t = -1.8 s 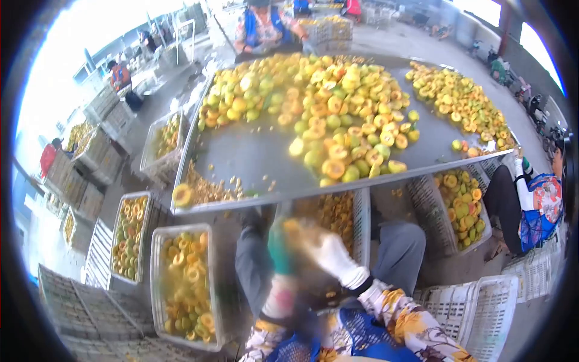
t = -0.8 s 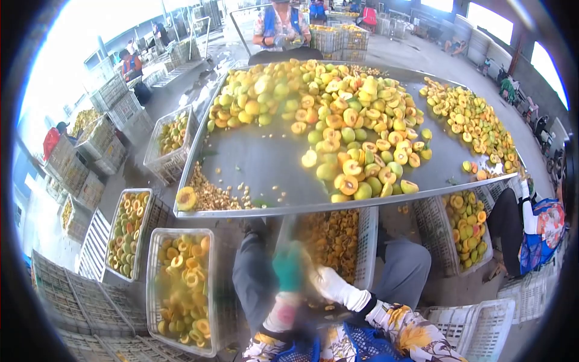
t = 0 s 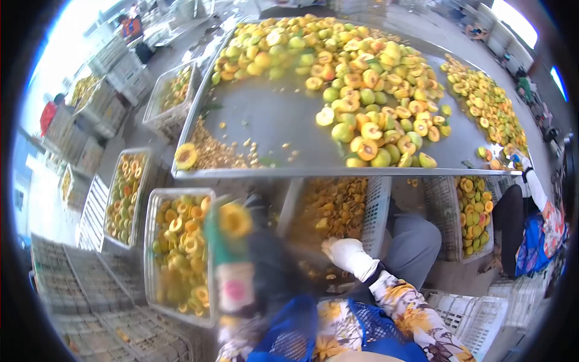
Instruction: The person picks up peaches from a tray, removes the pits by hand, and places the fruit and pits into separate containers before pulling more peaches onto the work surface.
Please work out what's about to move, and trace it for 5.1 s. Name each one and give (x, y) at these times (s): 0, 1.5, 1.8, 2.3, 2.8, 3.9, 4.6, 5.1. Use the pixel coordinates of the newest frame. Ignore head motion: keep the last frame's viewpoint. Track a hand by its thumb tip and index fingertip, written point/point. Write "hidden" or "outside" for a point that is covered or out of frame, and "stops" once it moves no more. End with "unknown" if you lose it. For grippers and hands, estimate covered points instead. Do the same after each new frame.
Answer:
metal pitting knife: hidden hidden hidden hidden (294, 212) (312, 263) (344, 236) (329, 232)
heap of peach halves: (378, 122) (371, 121) (355, 129) (315, 138) (317, 133) stops
peach half: hidden hidden hidden hidden (258, 204) (258, 239) hidden hidden
left hand: (219, 206)/(225, 201) (368, 67)/(366, 63) (338, 87)/(345, 83) (296, 108)/(293, 97) (225, 184)/(258, 182) (231, 228)/(244, 222) (237, 146)/(226, 139) (273, 219)/(295, 207)
right hand: (326, 243)/(330, 247) (404, 80)/(404, 78) (374, 83)/(370, 79) (317, 105)/(316, 97) (298, 229)/(297, 221) (321, 277)/(322, 279) (342, 238)/(349, 239) (331, 245)/(328, 243)

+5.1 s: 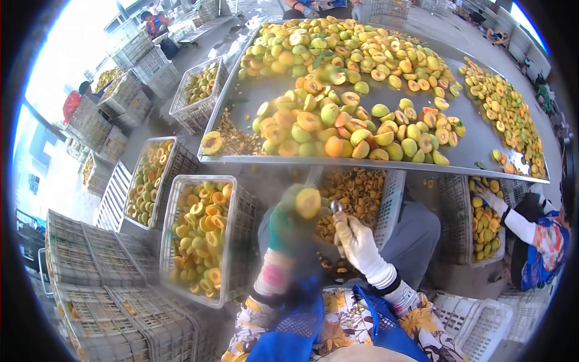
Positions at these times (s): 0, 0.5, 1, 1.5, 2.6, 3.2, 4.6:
metal pitting knife: (337, 213) (331, 232) (326, 220) (327, 220) (353, 216) (326, 205) (346, 212)
peach half: (308, 203) (320, 223) (321, 214) (324, 211) hidden hidden hidden
peach half: hidden hidden hidden hidden (269, 123) (314, 200) hidden
left hand: (286, 194)/(308, 188) (302, 205)/(320, 205) (316, 199)/(322, 199) (321, 200)/(329, 204) (282, 133)/(267, 126) (298, 175)/(316, 182) (213, 180)/(208, 182)
right hand: (338, 225)/(336, 225) (331, 240)/(338, 242) (329, 228)/(333, 233) (326, 223)/(329, 240) (350, 219)/(357, 222) (325, 217)/(332, 215) (343, 215)/(353, 216)

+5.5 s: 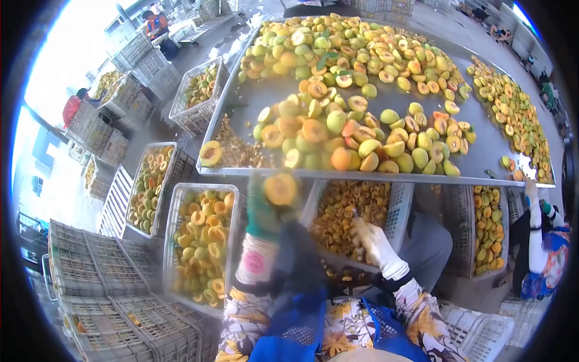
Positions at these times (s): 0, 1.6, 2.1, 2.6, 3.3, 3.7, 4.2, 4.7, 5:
metal pitting knife: (355, 217) (328, 231) (364, 233) hidden hidden hidden hidden hidden (333, 234)
peach half: (280, 189) (329, 217) hidden hidden hidden hidden hidden hidden hidden
peach half: hidden hidden hidden (293, 148) (343, 221) (340, 223) (339, 219) (339, 214) (336, 220)
left hand: (258, 175)/(279, 172) (332, 206)/(337, 208) (236, 197)/(226, 187) (302, 155)/(288, 145) (332, 212)/(341, 204) (337, 208)/(335, 202) (341, 203)/(337, 197) (339, 203)/(346, 206) (331, 206)/(338, 206)
right hand: (361, 219)/(352, 236) (332, 228)/(330, 249) (361, 237)/(365, 236) (349, 247)/(353, 250) (344, 241)/(349, 243) (346, 237)/(338, 247) (352, 226)/(345, 242) (343, 220)/(338, 242) (339, 230)/(331, 249)

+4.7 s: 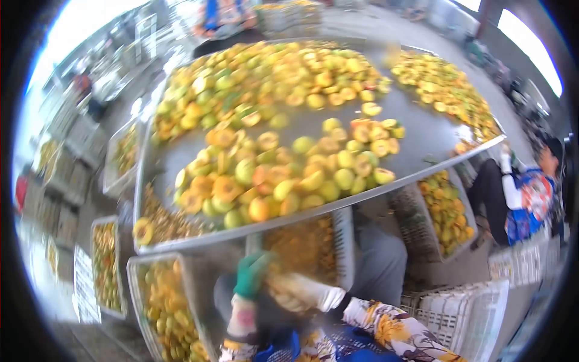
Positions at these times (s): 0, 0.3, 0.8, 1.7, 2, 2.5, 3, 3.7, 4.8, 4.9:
metal pitting knife: hidden (268, 292) (275, 283) (290, 262) (314, 277) (293, 295) (288, 315) (311, 276) (252, 290) (255, 289)
peach half: hidden hidden hidden (271, 279) (276, 293) (281, 292) (286, 291) hidden hidden hidden
left hand: (267, 257)/(276, 257) (257, 267)/(265, 263) (183, 230)/(167, 214) (260, 288)/(258, 271) (246, 283)/(274, 275) (268, 288)/(270, 275) (280, 278)/(287, 275) (170, 287)/(160, 283) (220, 276)/(235, 264) (231, 279)/(237, 267)
right hand: (273, 276)/(277, 296) (273, 286)/(271, 306) (303, 281)/(307, 276) (277, 283)/(277, 267) (312, 293)/(316, 285) (295, 303)/(300, 302) (287, 306)/(290, 323) (308, 279)/(314, 275) (255, 300)/(264, 297) (256, 299)/(264, 296)

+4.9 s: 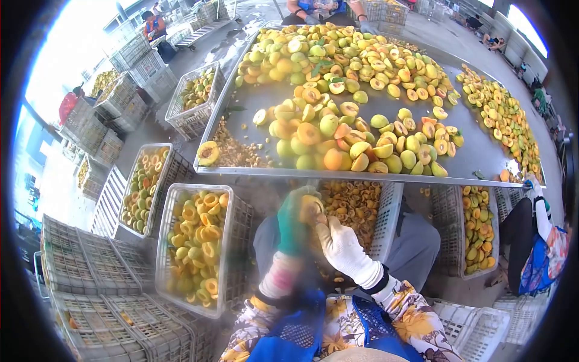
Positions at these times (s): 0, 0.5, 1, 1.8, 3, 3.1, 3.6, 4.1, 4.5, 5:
metal pitting knife: (320, 217) (319, 232) (317, 222) (354, 223) (321, 226) (319, 216) (332, 226) (347, 232) (365, 227) (337, 220)
peach half: (261, 117) (261, 117) (261, 117) (261, 117) (315, 211) (314, 206) (328, 207) hidden hidden hidden
peach half: hidden hidden hidden hidden hidden hidden hidden hidden (305, 135) (323, 206)
left hand: (307, 197)/(312, 190) (317, 201)/(323, 204) (297, 193)/(305, 193) (262, 117)/(257, 110) (313, 182)/(318, 194) (305, 188)/(318, 194) (307, 192)/(318, 191) (271, 159)/(260, 148) (309, 137)/(300, 129) (307, 180)/(325, 188)
right hand: (319, 226)/(325, 228) (322, 221)/(319, 246) (326, 215)/(316, 238) (352, 223)/(358, 230) (318, 229)/(322, 237) (321, 224)/(322, 241) (345, 219)/(330, 243) (348, 233)/(356, 238) (363, 226)/(366, 233) (338, 228)/(344, 227)

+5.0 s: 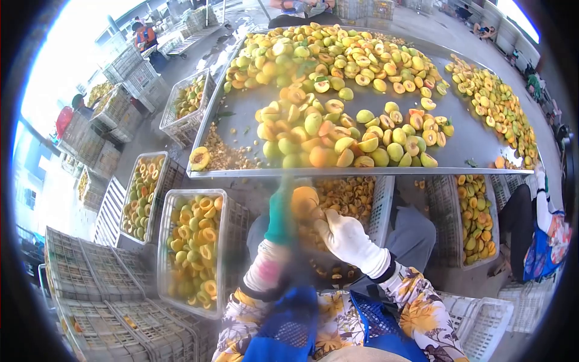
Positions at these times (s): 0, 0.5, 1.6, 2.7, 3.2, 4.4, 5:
metal pitting knife: (318, 214) (314, 221) (330, 221) (341, 217) (312, 208) (312, 229) (310, 236)
peach half: hidden hidden hidden (259, 177) (299, 208) (309, 216) (315, 218)
left hand: (286, 177)/(306, 184) (302, 198)/(307, 189) (198, 222)/(198, 220) (238, 166)/(260, 162) (277, 202)/(297, 190) (302, 201)/(308, 199) (311, 205)/(318, 205)
right hand: (319, 222)/(327, 221) (313, 225)/(312, 234) (332, 224)/(337, 226) (342, 221)/(340, 227) (316, 214)/(314, 230) (309, 230)/(310, 245) (315, 225)/(309, 246)

